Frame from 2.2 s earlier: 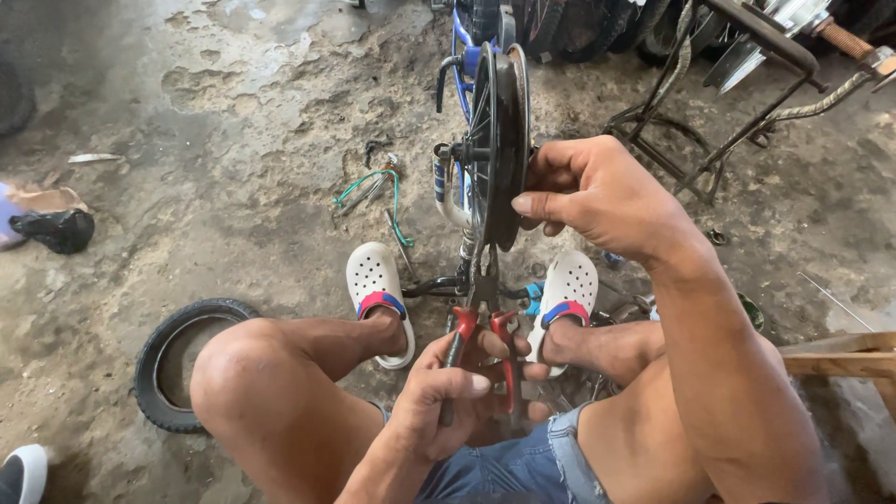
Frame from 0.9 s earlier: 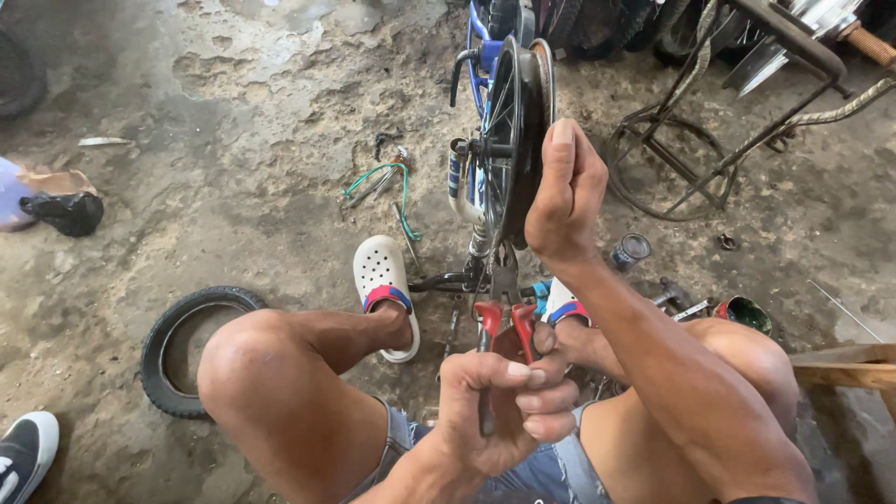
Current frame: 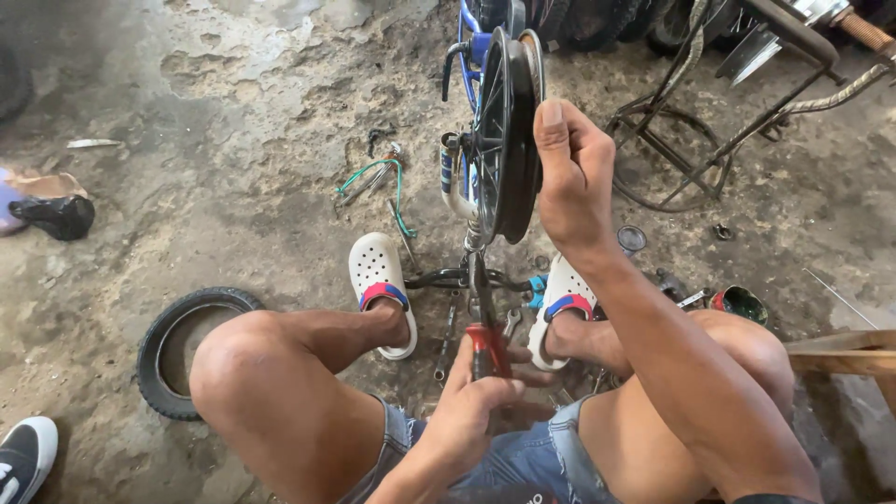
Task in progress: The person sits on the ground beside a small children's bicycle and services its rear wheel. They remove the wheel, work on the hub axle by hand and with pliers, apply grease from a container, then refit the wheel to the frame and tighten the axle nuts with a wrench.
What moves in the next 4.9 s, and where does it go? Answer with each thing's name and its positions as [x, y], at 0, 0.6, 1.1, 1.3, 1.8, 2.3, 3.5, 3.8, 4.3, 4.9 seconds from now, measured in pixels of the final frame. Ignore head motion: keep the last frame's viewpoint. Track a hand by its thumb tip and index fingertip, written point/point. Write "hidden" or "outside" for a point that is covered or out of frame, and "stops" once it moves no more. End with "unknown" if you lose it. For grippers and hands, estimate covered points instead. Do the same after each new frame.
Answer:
red-handled pliers: [484, 333] [440, 323] [505, 316] [500, 308] [497, 306] [507, 307] [495, 312] [496, 309] stops
left hand: [516, 391]/[514, 340] [477, 353]/[446, 340] [500, 408]/[535, 359] [503, 392]/[519, 349] [500, 364]/[532, 339] [527, 376]/[547, 339] [514, 366]/[494, 334] [508, 382]/[521, 315] [506, 368]/[522, 312] [510, 367]/[524, 307]
right hand: [555, 108]/[544, 151] [542, 121]/[522, 103] [556, 116]/[508, 117] [558, 117]/[500, 127] [556, 109]/[500, 137] [551, 108]/[497, 139] [525, 152]/[503, 162] [540, 123]/[543, 137] [537, 149]/[537, 174] [537, 139]/[550, 177]

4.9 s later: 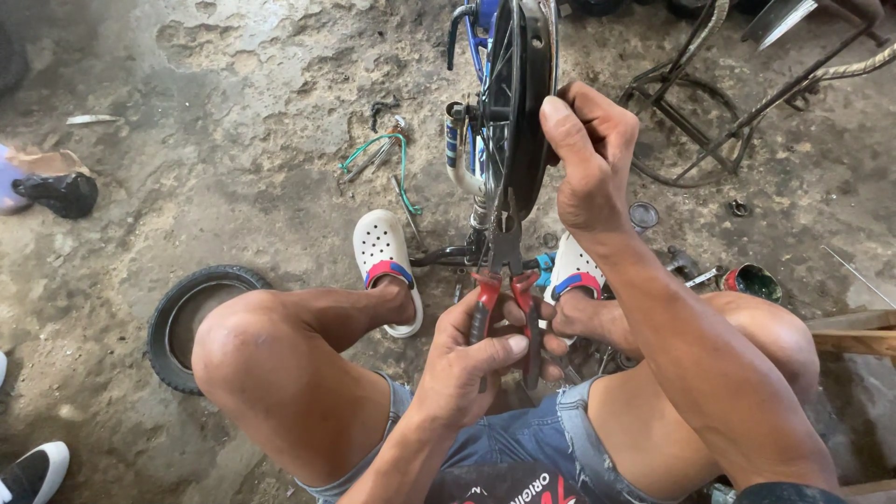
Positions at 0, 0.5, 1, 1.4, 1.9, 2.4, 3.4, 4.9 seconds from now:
red-handled pliers: [505, 280] [501, 263] [504, 267] [499, 265] [507, 271] [507, 276] [511, 294] [489, 295]
left hand: [516, 345]/[532, 284] [516, 327]/[533, 270] [512, 314]/[534, 269] [488, 300]/[527, 271] [514, 328]/[540, 327] [537, 345]/[549, 318] [546, 348]/[559, 326] [501, 354]/[514, 305]
right hand: [550, 104]/[563, 146] [555, 115]/[567, 156] [555, 109]/[561, 151] [549, 83]/[543, 85] [576, 78]/[500, 102] [565, 84]/[498, 112] [568, 97]/[509, 147] [515, 226]/[512, 203]

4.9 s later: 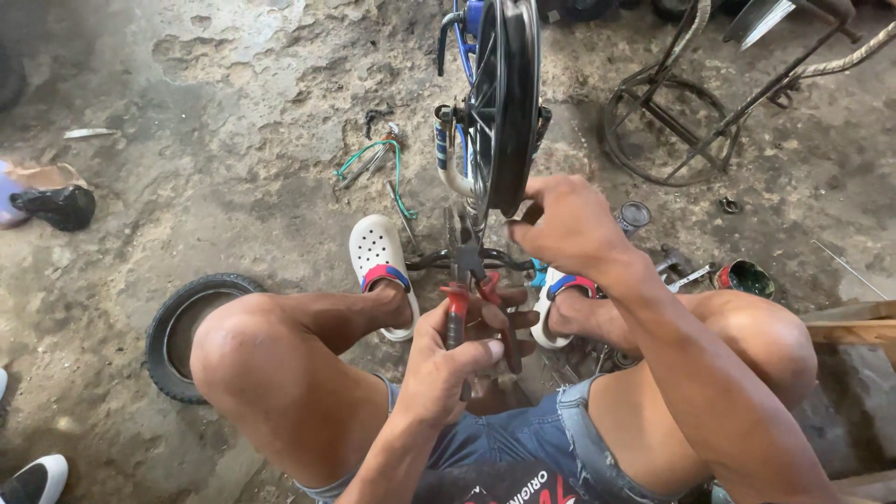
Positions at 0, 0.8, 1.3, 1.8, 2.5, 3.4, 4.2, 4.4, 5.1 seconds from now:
red-handled pliers: [472, 287] [472, 286] [445, 298] [472, 344] [461, 284] stops
long steel ring wrench: [472, 306] [472, 306] [472, 306] [472, 306] [486, 316] [315, 88] [413, 38] [475, 53] [470, 45]
small black tireless bicycle wheel: [507, 105] [500, 104] [508, 110] [506, 126] [513, 116] stops
left hand: [495, 350]/[507, 302] [500, 346]/[502, 320] [484, 339]/[482, 300] [483, 363]/[473, 353] [497, 355]/[489, 346] [314, 153]/[338, 165] [439, 101]/[465, 111] [449, 117]/[463, 132] [441, 109]/[460, 124]
right hand: [507, 224]/[503, 201] [509, 242]/[514, 221] [549, 124]/[533, 129] [540, 135]/[544, 137] [545, 147]/[546, 142] [518, 200]/[522, 189] [531, 181]/[537, 178] [525, 183]/[532, 180] [524, 177]/[532, 181]

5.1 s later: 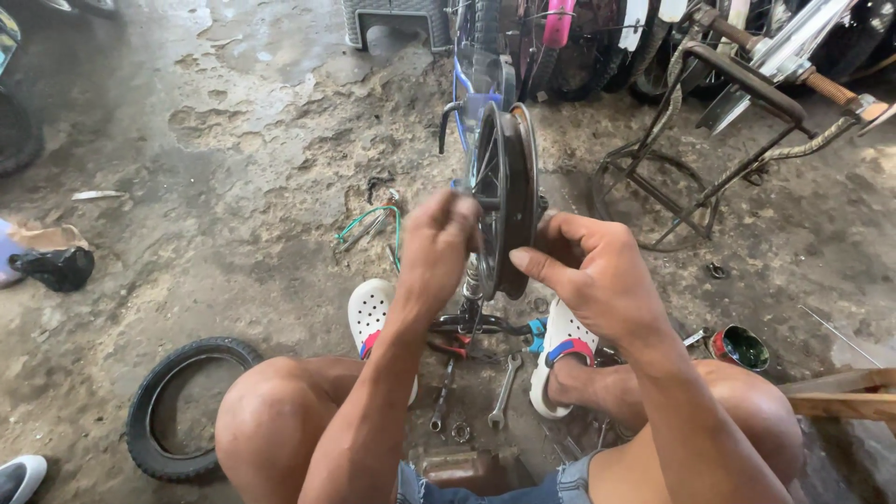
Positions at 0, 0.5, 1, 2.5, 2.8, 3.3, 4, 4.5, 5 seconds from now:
long steel ring wrench: [473, 151] [405, 129] [456, 141] [478, 158] [441, 139] [483, 145] [479, 154] [350, 163] [501, 396]
left hand: [443, 192]/[460, 204] [431, 175]/[453, 191] [452, 187]/[466, 210] [453, 190]/[466, 208] [452, 182]/[466, 205] [461, 194]/[470, 211] [458, 197]/[467, 215] [387, 194]/[407, 199] [489, 408]/[493, 412]
right hand: [519, 256]/[526, 257] [518, 266]/[525, 257] [519, 270]/[530, 258] [521, 253]/[531, 254] [522, 251]/[531, 257] [519, 272]/[523, 261] [512, 281]/[526, 264] [519, 277]/[529, 257] [548, 223]/[548, 225]

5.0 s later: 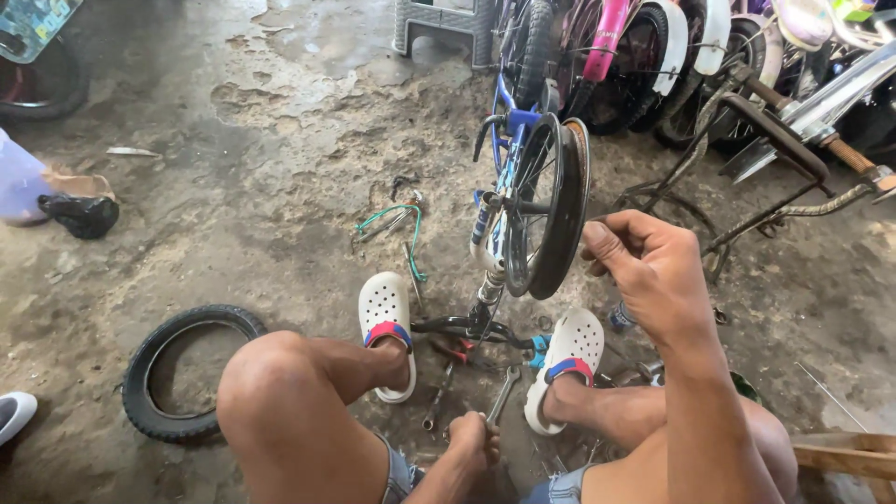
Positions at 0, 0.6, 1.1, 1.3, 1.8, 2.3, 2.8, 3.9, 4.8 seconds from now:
long steel ring wrench: [498, 406] [359, 171] [540, 153] [447, 135] [540, 158] [484, 135] [429, 124] [453, 127] [459, 132]
left hand: [485, 417]/[489, 421] [398, 210]/[417, 207] [518, 204]/[521, 224] [475, 182]/[488, 189] [521, 216]/[522, 233] [497, 186]/[508, 201] [457, 186]/[472, 191] [471, 189]/[488, 194] [478, 193]/[492, 198]
right hand: [588, 231]/[586, 235] [576, 225]/[580, 194] [580, 209]/[582, 178] [580, 216]/[577, 191] [564, 258]/[572, 262] [559, 253]/[565, 258] [573, 228]/[572, 231] [545, 258]/[554, 256] [542, 269]/[550, 264]

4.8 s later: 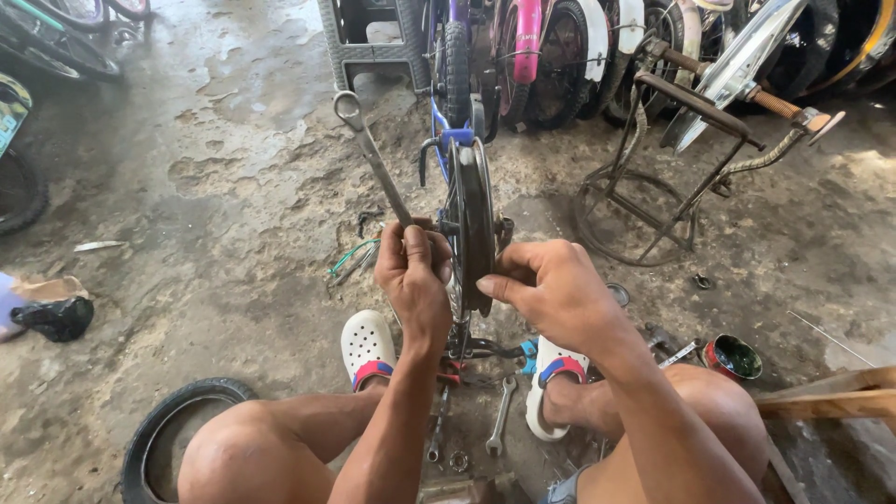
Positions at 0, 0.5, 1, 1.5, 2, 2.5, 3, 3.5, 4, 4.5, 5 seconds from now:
long steel ring wrench: [381, 172] [408, 179] [389, 161] [440, 162] [374, 159] [360, 163] [397, 160] [372, 157] [366, 167] stops
left hand: [412, 226]/[428, 227] [417, 223]/[434, 228] [410, 213]/[425, 222] [431, 218]/[444, 230] [396, 211]/[413, 217] [384, 212]/[403, 216] [409, 217]/[425, 229] [393, 211]/[411, 223] [389, 217]/[406, 225] stops
right hand: [484, 287]/[494, 279] [489, 277]/[506, 270] [486, 287]/[499, 277] [486, 289]/[496, 278] [484, 271]/[492, 261] [482, 287]/[494, 275] [482, 271]/[497, 267] [483, 265]/[494, 263] [480, 286]/[488, 273] stops

